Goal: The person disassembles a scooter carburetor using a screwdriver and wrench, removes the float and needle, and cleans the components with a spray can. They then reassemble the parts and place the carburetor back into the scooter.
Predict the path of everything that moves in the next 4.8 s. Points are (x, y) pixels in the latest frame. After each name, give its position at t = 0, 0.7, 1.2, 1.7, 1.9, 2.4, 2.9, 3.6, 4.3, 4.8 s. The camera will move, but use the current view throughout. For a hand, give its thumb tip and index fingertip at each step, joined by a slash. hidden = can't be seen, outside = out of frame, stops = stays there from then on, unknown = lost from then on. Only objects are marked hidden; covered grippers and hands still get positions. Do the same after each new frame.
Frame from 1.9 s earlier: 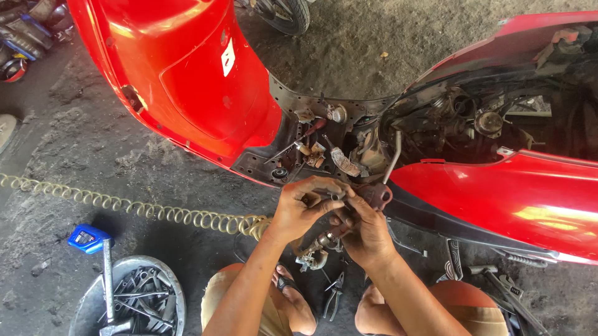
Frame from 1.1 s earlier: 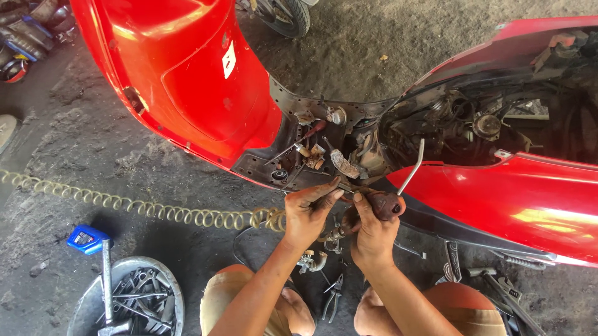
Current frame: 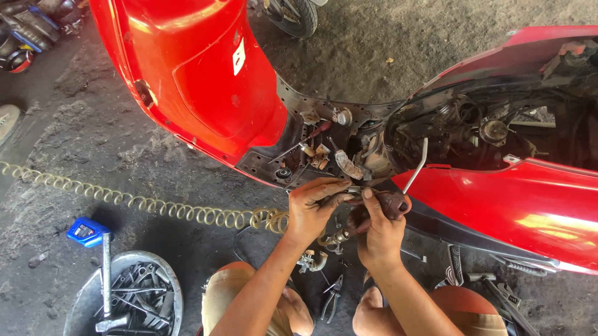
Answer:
red air blow gun: (390, 203) (388, 200) (388, 200) (377, 206) (343, 223) hidden hidden (301, 243) stops
small brass carburetor jet needle: (353, 189) (354, 189) (353, 190) (340, 177) (328, 176) (301, 163) (311, 174) (320, 179) (291, 156) (295, 160)
left hand: (346, 196)/(345, 181) (346, 196)/(348, 181) (343, 193)/(345, 183) (330, 181)/(330, 174) (323, 178)/(322, 172) (293, 160)/(291, 157) (304, 176)/(302, 171) (321, 180)/(317, 174) (291, 158)/(290, 154) (296, 161)/(292, 154)
right hand: (368, 193)/(370, 195) (364, 191)/(368, 193) (365, 191)/(369, 194) (357, 196)/(361, 196) (324, 218)/(325, 218) (282, 248)/(284, 247) (281, 243)/(287, 241) (327, 201)/(326, 203) (354, 165)/(358, 162) (322, 198)/(332, 195)

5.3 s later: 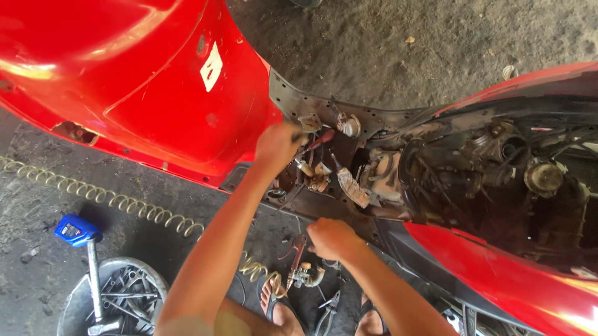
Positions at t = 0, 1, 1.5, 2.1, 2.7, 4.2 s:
carburetor body with orange float: (317, 176) (317, 176) (317, 176) (317, 176) (314, 174) (234, 224)
left hand: (304, 141)/(304, 135) (314, 121)/(318, 119) (309, 129)/(317, 127) (309, 179)/(333, 154) (309, 186)/(314, 155) (251, 244)/(232, 193)
right hand: (311, 252)/(319, 238) (314, 228)/(324, 216) (354, 170)/(361, 163) (360, 167)/(365, 163) (361, 167)/(366, 161) (302, 212)/(297, 206)

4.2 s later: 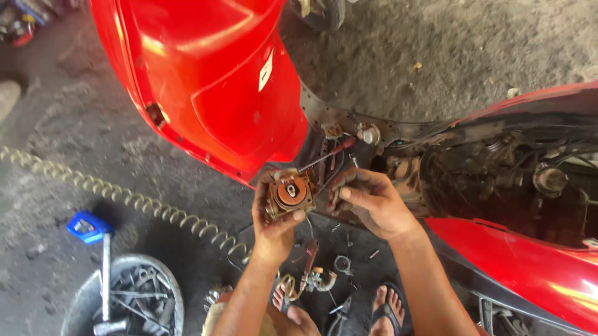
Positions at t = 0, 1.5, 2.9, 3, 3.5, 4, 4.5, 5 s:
carburetor body with orange float: (290, 193) (309, 201) (317, 207) (318, 208) (323, 210) (329, 209) (329, 202) (328, 200)
left hand: (301, 213)/(281, 172) (323, 223)/(301, 181) (337, 221)/(310, 187) (336, 223)/(310, 188) (338, 226)/(314, 188) (343, 228)/(326, 184) (344, 222)/(326, 179) (345, 222)/(325, 177)
right hand: (345, 190)/(339, 186) (345, 202)/(340, 187) (337, 204)/(353, 205) (336, 203)/(349, 201) (338, 205)/(355, 204) (342, 207)/(355, 199) (348, 198)/(363, 195) (348, 194)/(359, 195)

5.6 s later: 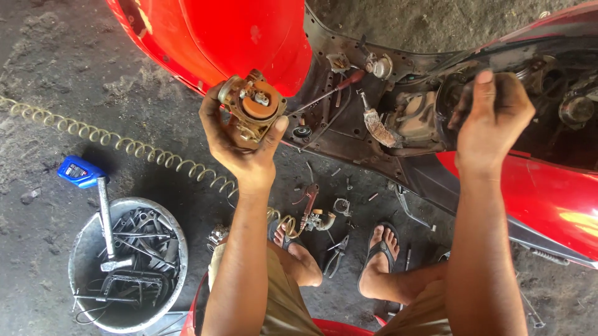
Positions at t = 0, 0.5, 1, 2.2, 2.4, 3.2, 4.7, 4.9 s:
carburetor body with orange float: (254, 105) (247, 106) (235, 106) (246, 101) (252, 104) (348, 169) (349, 171) (346, 175)
silver carburetor float bowl with tube: (380, 66) (380, 66) (380, 66) (375, 65) (378, 53) (382, 155) (355, 214) (350, 229)
left hand: (285, 120)/(224, 92) (278, 119)/(220, 92) (263, 116)/(210, 87) (270, 116)/(233, 84) (274, 119)/(239, 86) (369, 197)/(342, 141) (378, 204)/(358, 145) (370, 207)/(350, 144)
right hand: (489, 71)/(479, 98) (452, 80)/(452, 88) (450, 79)/(450, 93) (380, 79)/(387, 57) (381, 70)/(396, 50) (406, 172)/(414, 126) (391, 206)/(383, 156) (396, 212)/(379, 168)

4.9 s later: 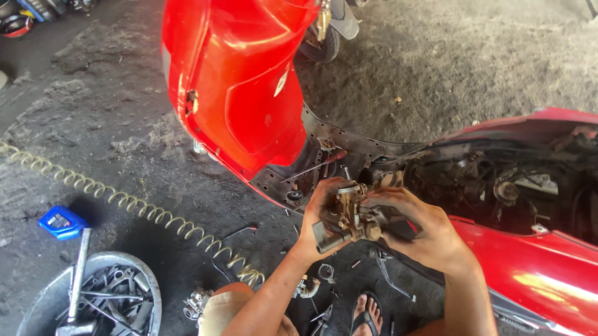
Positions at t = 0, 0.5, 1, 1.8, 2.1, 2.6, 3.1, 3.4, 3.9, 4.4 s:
carburetor body with orange float: (346, 207) (344, 212) (341, 208) (343, 207) (336, 205) (315, 188) (298, 174) (296, 174) (285, 172) (294, 175)
silver carburetor float bowl with tube: (363, 222) (356, 228) (352, 217) (344, 196) (328, 195) (304, 184) (286, 170) (281, 171) (270, 171) (277, 173)
left hand: (364, 233)/(349, 184) (361, 236)/(350, 189) (361, 240)/(345, 179) (347, 220)/(348, 190) (334, 200)/(334, 190) (315, 182)/(307, 170) (290, 167)/(287, 153) (282, 168)/(278, 157) (272, 165)/(260, 149) (277, 166)/(274, 156)
right hand: (384, 234)/(371, 199) (381, 238)/(368, 205) (375, 232)/(374, 199) (360, 211)/(366, 185) (341, 212)/(352, 195) (366, 187)/(368, 174) (320, 230)/(327, 221) (327, 159)/(331, 165) (330, 161)/(333, 169) (330, 322)/(333, 328)

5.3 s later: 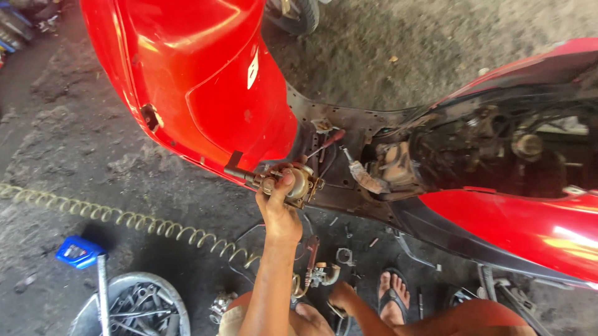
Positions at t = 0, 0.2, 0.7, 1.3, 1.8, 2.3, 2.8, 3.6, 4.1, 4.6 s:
carburetor body with orange float: (305, 186) (309, 191) (339, 199) (351, 200) (348, 201) (352, 202) (353, 201) (352, 202) (352, 204) (346, 209)
silver carburetor float bowl with tube: (290, 183) (294, 188) (327, 195) (337, 195) (337, 196) (341, 197) (340, 197) (340, 197) (340, 201) (339, 220)
metal T-handle socket wrench: hidden (339, 264) (392, 197) (395, 195) (384, 207) (379, 209) (375, 214) (379, 213) (387, 212) (422, 221)
left hand: (290, 177)/(289, 165) (300, 181)/(297, 169) (332, 190)/(333, 181) (349, 194)/(347, 188) (351, 197)/(349, 188) (353, 199)/(352, 190) (357, 198)/(354, 189) (358, 199)/(353, 189) (358, 202)/(352, 188) (363, 227)/(341, 189)
right hand: (321, 282)/(320, 286) (328, 257)/(325, 264) (378, 203)/(373, 200) (381, 202)/(381, 191) (367, 213)/(373, 205) (369, 213)/(369, 201) (368, 217)/(366, 208) (370, 218)/(369, 210) (368, 225)/(372, 214) (411, 228)/(414, 201)

